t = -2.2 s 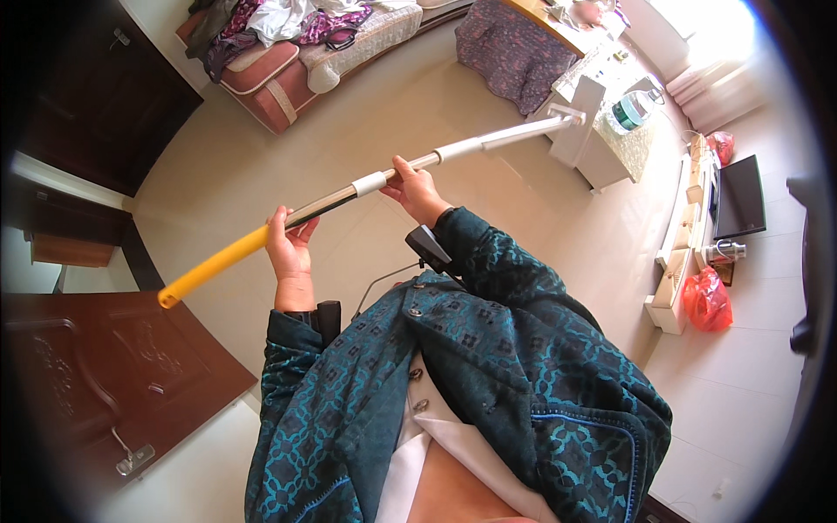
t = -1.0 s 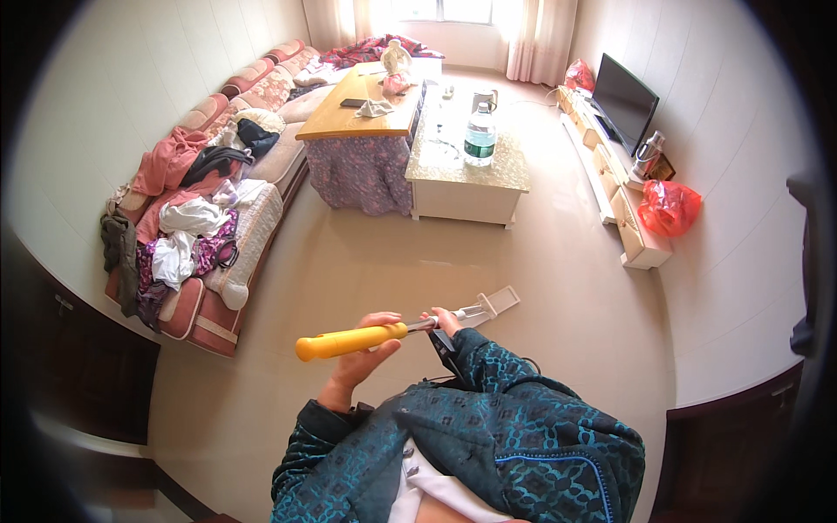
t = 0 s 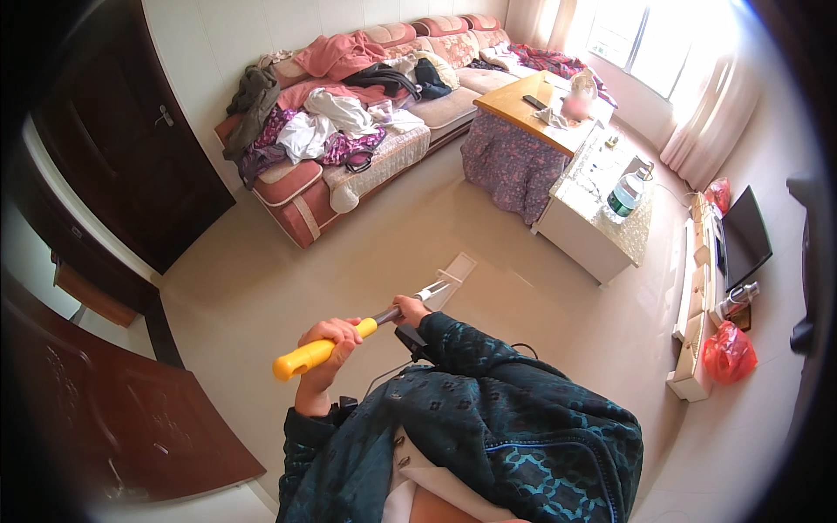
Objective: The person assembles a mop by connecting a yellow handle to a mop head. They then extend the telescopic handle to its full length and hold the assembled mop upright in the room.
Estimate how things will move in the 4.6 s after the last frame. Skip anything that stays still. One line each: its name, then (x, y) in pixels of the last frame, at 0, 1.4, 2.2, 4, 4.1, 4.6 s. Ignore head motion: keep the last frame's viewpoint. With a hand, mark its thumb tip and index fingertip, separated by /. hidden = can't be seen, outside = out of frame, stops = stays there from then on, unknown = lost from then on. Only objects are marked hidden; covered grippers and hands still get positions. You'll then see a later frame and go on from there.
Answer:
flat mop with yellow handle: (396, 312) (443, 313) (447, 314) (385, 333) (392, 331) (535, 357)
left hand: (359, 338)/(346, 343) (384, 319)/(384, 327) (394, 319)/(386, 322) (295, 362)/(289, 359) (299, 355)/(293, 352) (501, 320)/(504, 316)
right hand: (393, 300)/(393, 303) (445, 306)/(443, 312) (450, 306)/(450, 308) (385, 320)/(385, 327) (392, 319)/(392, 326) (536, 355)/(524, 359)

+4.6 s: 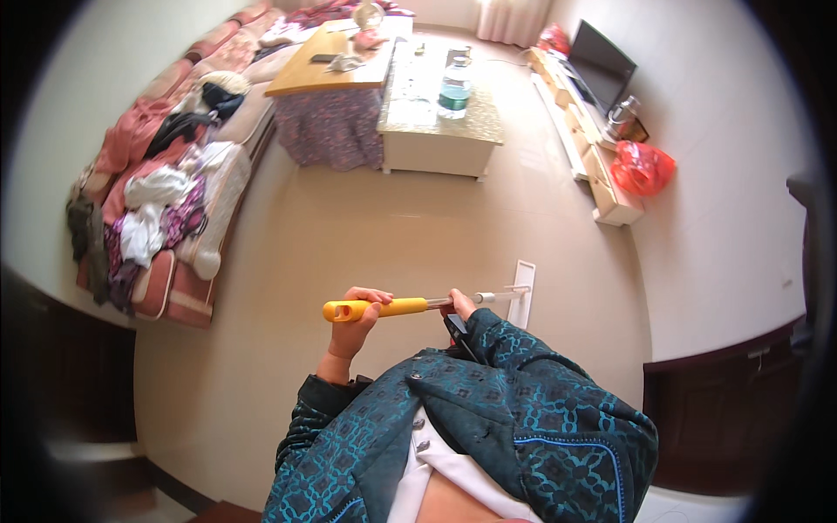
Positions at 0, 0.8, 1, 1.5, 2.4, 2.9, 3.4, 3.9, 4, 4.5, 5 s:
flat mop with yellow handle: (445, 302) (426, 247) (427, 250) (504, 214) (562, 208) (530, 146) (552, 109) (568, 85) (566, 80) (545, 62) (538, 55)
left hand: (379, 306)/(378, 302) (405, 272)/(401, 275) (433, 281)/(425, 285) (498, 184)/(484, 186) (557, 139)/(557, 138) (513, 106)/(513, 100) (564, 76)/(558, 76) (578, 47)/(570, 51) (576, 46)/(569, 48) (552, 60)/(555, 57) (546, 53)/(547, 50)
right hand: (450, 290)/(442, 301) (404, 247)/(400, 257) (393, 257)/(392, 264) (478, 220)/(474, 225) (558, 246)/(551, 248) (524, 168)/(521, 174) (532, 126)/(530, 131) (554, 108)/(551, 109) (552, 102)/(549, 104) (535, 72)/(536, 74) (528, 65)/(529, 65)

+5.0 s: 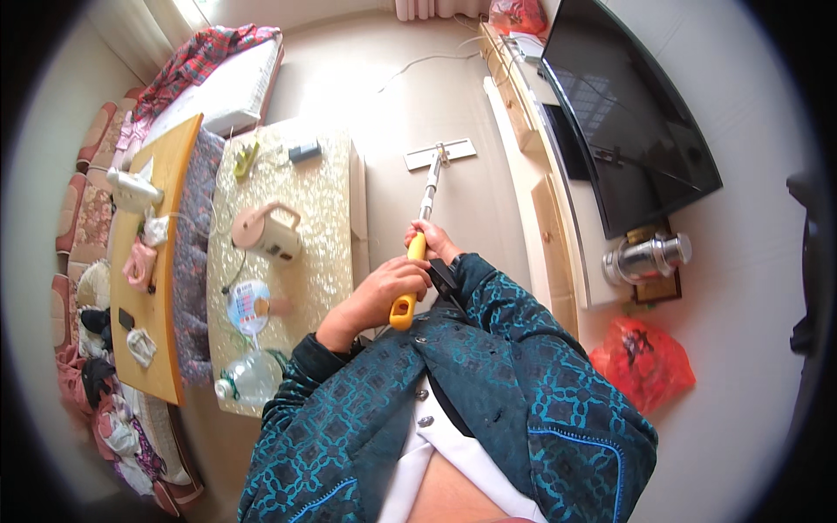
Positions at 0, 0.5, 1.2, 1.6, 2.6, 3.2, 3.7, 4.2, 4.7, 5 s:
flat mop with yellow handle: (421, 230) (438, 119) (405, 42) (394, 18) outside outside outside outside outside outside
left hand: (417, 302)/(418, 298) (447, 152)/(449, 142) (400, 47)/(400, 39) (386, 14)/(383, 9) outside outside outside outside outside outside
right hand: (412, 219)/(412, 226) (428, 131)/(429, 135) (405, 58)/(407, 60) (393, 34)/(393, 35) (336, 9)/(332, 12) (308, 13)/(309, 13) (308, 4)/(308, 4) outside outside (291, 3)/(291, 5)

